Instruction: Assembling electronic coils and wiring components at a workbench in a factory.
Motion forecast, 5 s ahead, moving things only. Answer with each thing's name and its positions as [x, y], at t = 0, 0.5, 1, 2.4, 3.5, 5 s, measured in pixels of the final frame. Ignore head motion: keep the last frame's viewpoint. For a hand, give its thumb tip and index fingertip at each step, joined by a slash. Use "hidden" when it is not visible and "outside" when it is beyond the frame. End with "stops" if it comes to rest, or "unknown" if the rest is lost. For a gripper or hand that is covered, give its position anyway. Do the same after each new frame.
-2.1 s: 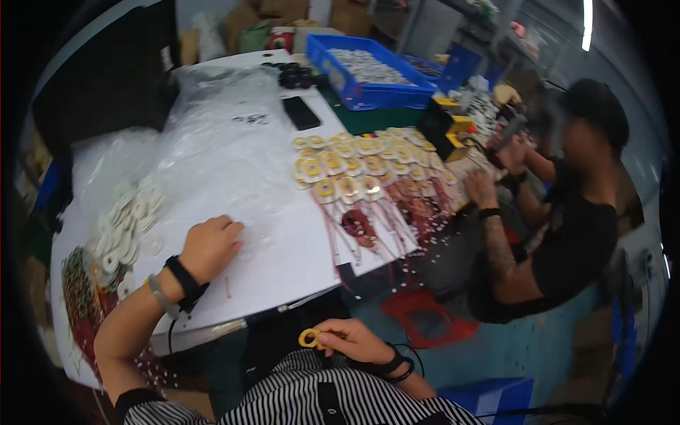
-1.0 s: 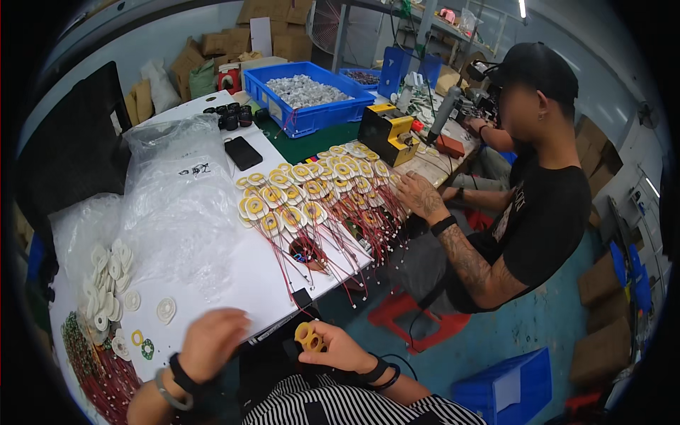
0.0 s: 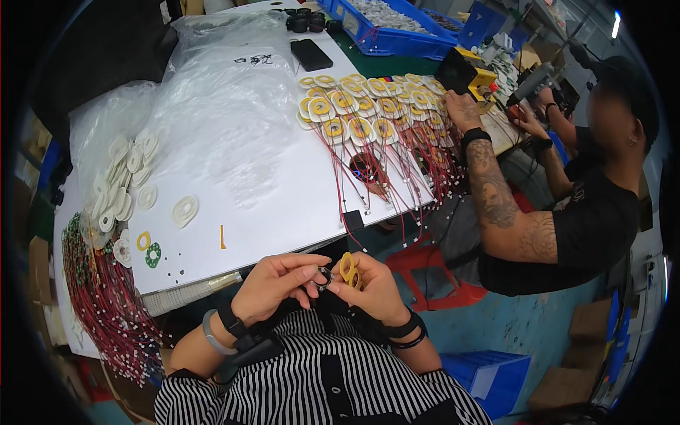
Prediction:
bunch of yellow rings with wires: [350, 271] [332, 277] [319, 279] [311, 286] [319, 283] [368, 280]
white plastic disc housing: [185, 210] [185, 210] [185, 210] [188, 206] [312, 273] [349, 259]
left hand: [308, 266]/[324, 262] [301, 265]/[315, 260] [302, 269]/[317, 262] [185, 219]/[188, 192] [296, 278]/[308, 261] [351, 268]/[350, 254]
right hand: [331, 287]/[338, 270] [328, 285]/[327, 256] [323, 282]/[324, 267] [320, 287]/[317, 277] [326, 285]/[323, 270] [369, 289]/[363, 276]

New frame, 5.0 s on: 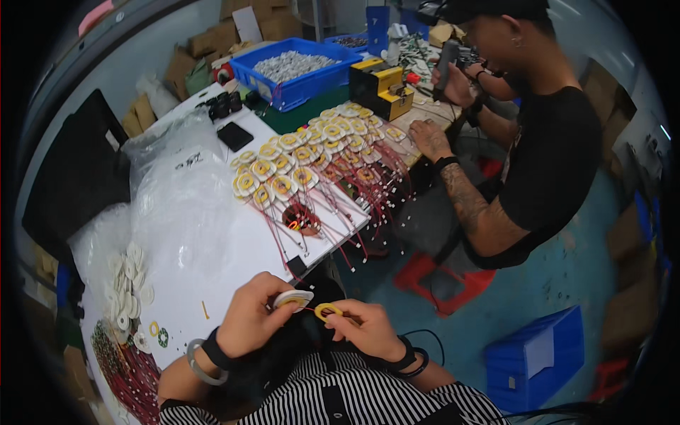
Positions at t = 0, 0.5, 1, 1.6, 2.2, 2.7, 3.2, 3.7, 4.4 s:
bunch of yellow rings with wires: [328, 312] [405, 279] [403, 275] [382, 283] [337, 323] [313, 332] [310, 337] [315, 338] [306, 329]
white plastic disc housing: [292, 300] [345, 166] [383, 137] [380, 140] hidden hidden hidden hidden hidden
left hand: [296, 307]/[291, 295] [350, 164]/[350, 157] [388, 134]/[386, 133] [377, 127]/[374, 128] [134, 223]/[137, 224] [141, 281]/[134, 259] [183, 293]/[177, 273] [198, 265]/[195, 252] [208, 305]/[212, 299]
right hand: [330, 320]/[323, 311] [406, 278]/[396, 273] [407, 274]/[400, 272] [382, 285]/[377, 282] [336, 326]/[330, 324] [313, 336]/[310, 331] [310, 341]/[308, 336] [315, 342]/[311, 337] [308, 330]/[302, 328]

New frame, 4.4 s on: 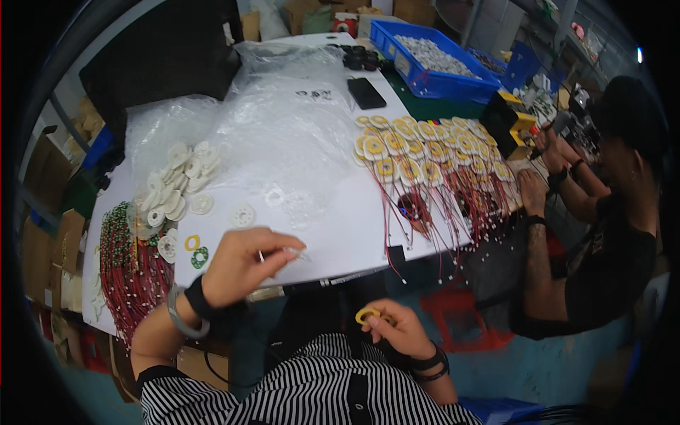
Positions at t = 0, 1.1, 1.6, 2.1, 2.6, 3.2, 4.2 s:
bunch of yellow rings with wires: [368, 316] [367, 305] [365, 307] [364, 311] [357, 311] [345, 310] [347, 326]
clear plastic ring: [297, 253] [359, 301] [362, 307] [362, 311] [356, 313] [344, 312] [346, 326]
left hand: [289, 256]/[295, 250] [349, 309]/[359, 292] [348, 311]/[359, 295] [351, 317]/[360, 299] [347, 312]/[354, 303] [335, 311]/[339, 302] [337, 328]/[344, 316]
right hand: [371, 318]/[362, 312] [374, 311]/[377, 298] [372, 314]/[376, 300] [371, 317]/[375, 303] [366, 315]/[364, 304] [353, 311]/[349, 301] [353, 332]/[356, 323]

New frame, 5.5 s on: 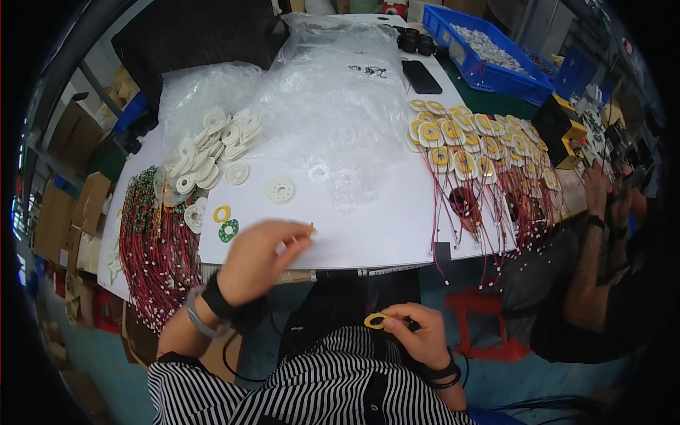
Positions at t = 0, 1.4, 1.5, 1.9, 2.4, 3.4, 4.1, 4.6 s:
bunch of yellow rings with wires: [376, 321] [390, 307] [390, 307] [394, 308] [396, 312] [402, 317] [400, 321] [399, 322]
white plastic disc housing: [280, 190] [392, 297] [392, 298] [393, 300] [393, 304] [397, 311] stops
left hand: [304, 246]/[308, 230] [372, 302]/[388, 285] [372, 303]/[386, 287] [374, 304]/[391, 287] [380, 320]/[393, 295] [378, 322]/[400, 296] [377, 321]/[397, 297] [382, 332]/[400, 304]
right hand: [386, 321]/[385, 312] [399, 308]/[399, 294] [399, 309]/[399, 295] [401, 309]/[403, 296] [400, 313]/[412, 301] [403, 321]/[420, 299] [404, 324]/[413, 313] [404, 324]/[413, 313]

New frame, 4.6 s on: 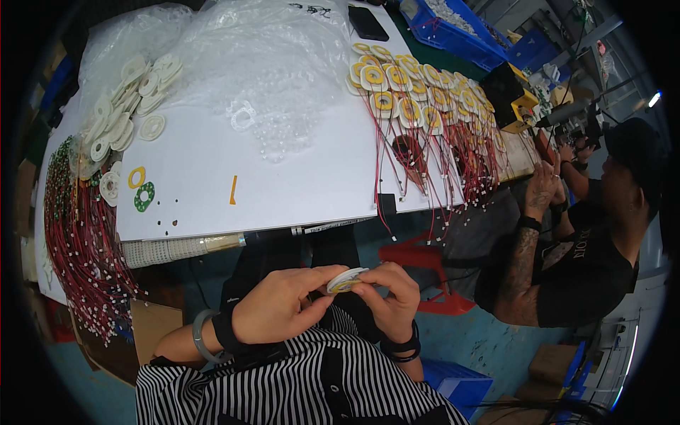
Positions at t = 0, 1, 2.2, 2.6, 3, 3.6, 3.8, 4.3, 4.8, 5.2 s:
bunch of yellow rings with wires: [346, 286] [355, 276] [385, 275] [377, 273] [362, 267] [339, 269] [335, 268] [336, 277] stops
white plastic disc housing: [346, 279] [341, 263] [363, 67] [364, 60] [364, 53] stops
white plastic disc housing: [152, 126] [152, 126] [152, 126] [152, 126] [155, 128] [159, 131] [195, 145] [199, 147] [204, 150] [204, 150]
clear plastic ring: [242, 117] [242, 117] hidden hidden hidden hidden hidden [247, 108] [326, 262] [341, 276]
left hand: [330, 300]/[346, 266] [348, 276]/[351, 263] [369, 67]/[365, 62] [367, 55]/[359, 51] [261, 68]/[258, 67] [161, 145]/[159, 132] [193, 151]/[194, 136] [240, 129]/[238, 117] [321, 267]/[325, 248] [329, 264]/[346, 260]
right hand: [352, 287]/[361, 275] [357, 283]/[356, 269] [392, 277]/[385, 271] [404, 264]/[397, 260] [369, 269]/[361, 269] [345, 271]/[339, 268] [341, 271]/[335, 268] [343, 280]/[336, 275] [352, 282]/[352, 266] [348, 283]/[351, 267]

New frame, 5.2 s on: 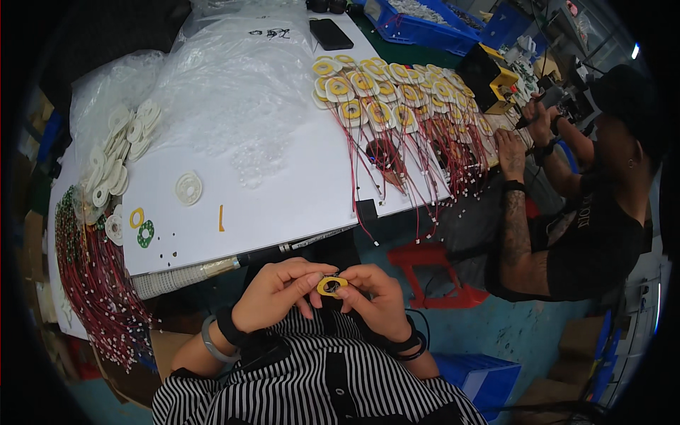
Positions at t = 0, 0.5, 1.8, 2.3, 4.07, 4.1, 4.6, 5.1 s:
bunch of yellow rings with wires: [331, 286] [326, 286] [323, 290] [328, 291] [338, 281] [339, 281] [339, 275] [303, 197]
white plastic disc housing: [189, 188] [189, 188] [189, 188] [186, 191] [337, 272] [338, 273] [337, 269] [308, 191]
left hand: [317, 276]/[335, 269] [315, 289]/[330, 272] [314, 293]/[322, 262] [195, 203]/[189, 173] [319, 273]/[335, 257] [320, 274]/[335, 257] [329, 283]/[338, 259] [302, 190]/[310, 169]
right hand: [341, 291]/[342, 276] [335, 289]/[340, 273] [333, 291]/[328, 278] [339, 288]/[332, 279] [349, 281]/[347, 265] [350, 281]/[348, 266] [347, 277]/[353, 264] [356, 287]/[358, 273]

